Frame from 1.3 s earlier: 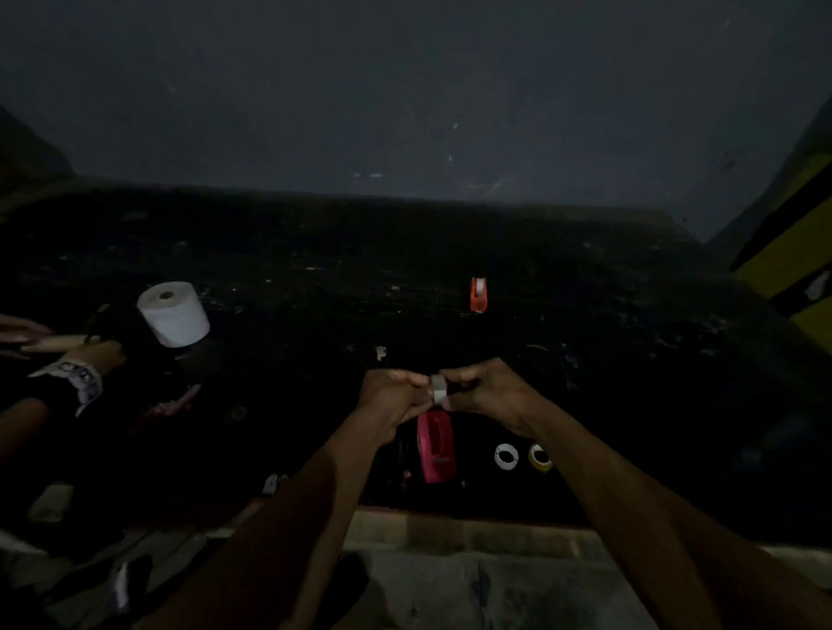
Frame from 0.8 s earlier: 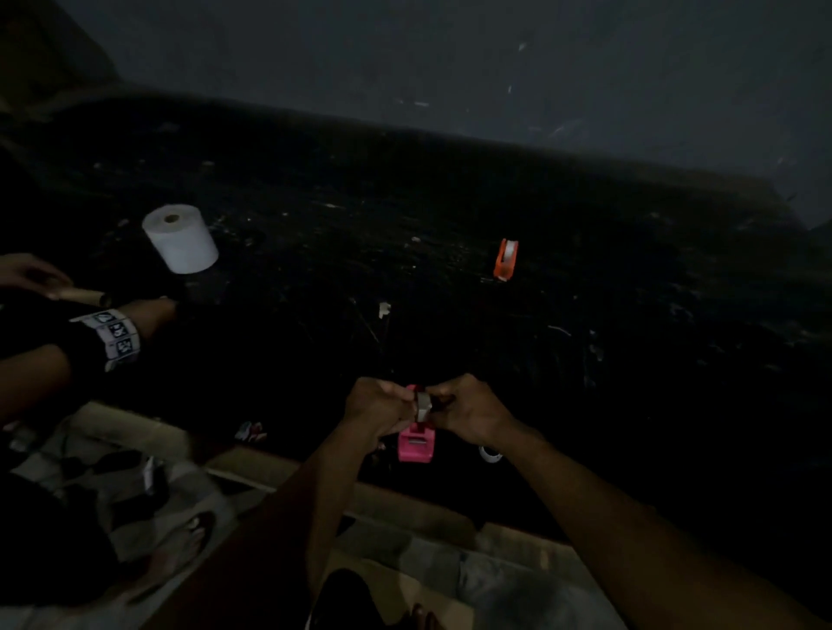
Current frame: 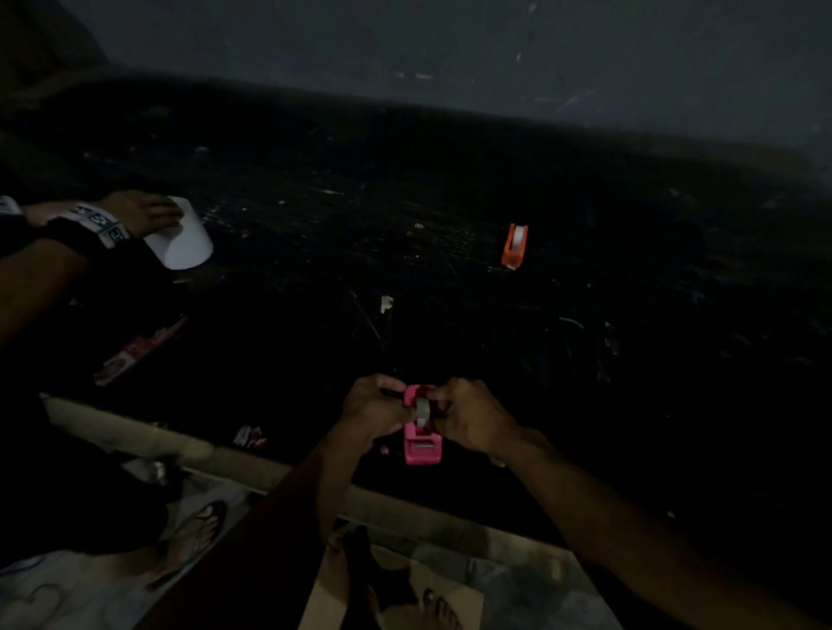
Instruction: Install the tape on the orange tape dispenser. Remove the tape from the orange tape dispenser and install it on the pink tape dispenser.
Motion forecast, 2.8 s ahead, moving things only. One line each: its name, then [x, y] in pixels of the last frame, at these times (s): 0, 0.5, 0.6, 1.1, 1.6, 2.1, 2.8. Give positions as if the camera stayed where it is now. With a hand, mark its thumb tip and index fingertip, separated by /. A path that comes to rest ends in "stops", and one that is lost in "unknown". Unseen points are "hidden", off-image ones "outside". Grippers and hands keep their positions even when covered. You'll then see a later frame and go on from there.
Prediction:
clear tape roll: [422, 413] [423, 405] [424, 401] [447, 274] [467, 221] stops
pink tape dispenser: [422, 427] [425, 420] [425, 415] [445, 286] [465, 231] stops
left hand: [422, 413]/[407, 393] [427, 408]/[408, 388] [427, 403]/[410, 384] [448, 281]/[438, 264] [464, 228]/[460, 213] [463, 229]/[465, 214] [463, 225]/[473, 220]
right hand: [422, 419]/[413, 398] [431, 417]/[437, 368] [429, 414]/[432, 379] [442, 282]/[450, 259] [466, 228]/[469, 220] [472, 218]/[477, 214] [471, 222]/[471, 224]

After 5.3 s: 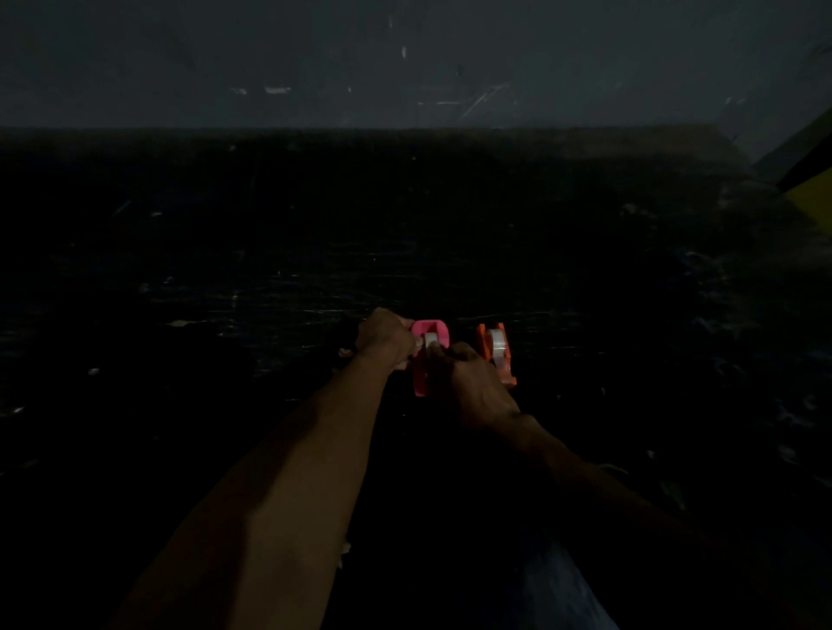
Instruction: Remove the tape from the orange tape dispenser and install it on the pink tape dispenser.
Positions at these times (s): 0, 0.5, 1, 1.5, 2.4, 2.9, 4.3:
small white tape ring: hidden hidden outside outside outside outside [331, 356]
small yellowish tape ring: hidden hidden hidden outside outside outside [370, 353]
left hand: [428, 342]/[421, 331] [413, 341]/[407, 328] [443, 446]/[442, 414] outside outside outside [339, 365]/[333, 346]

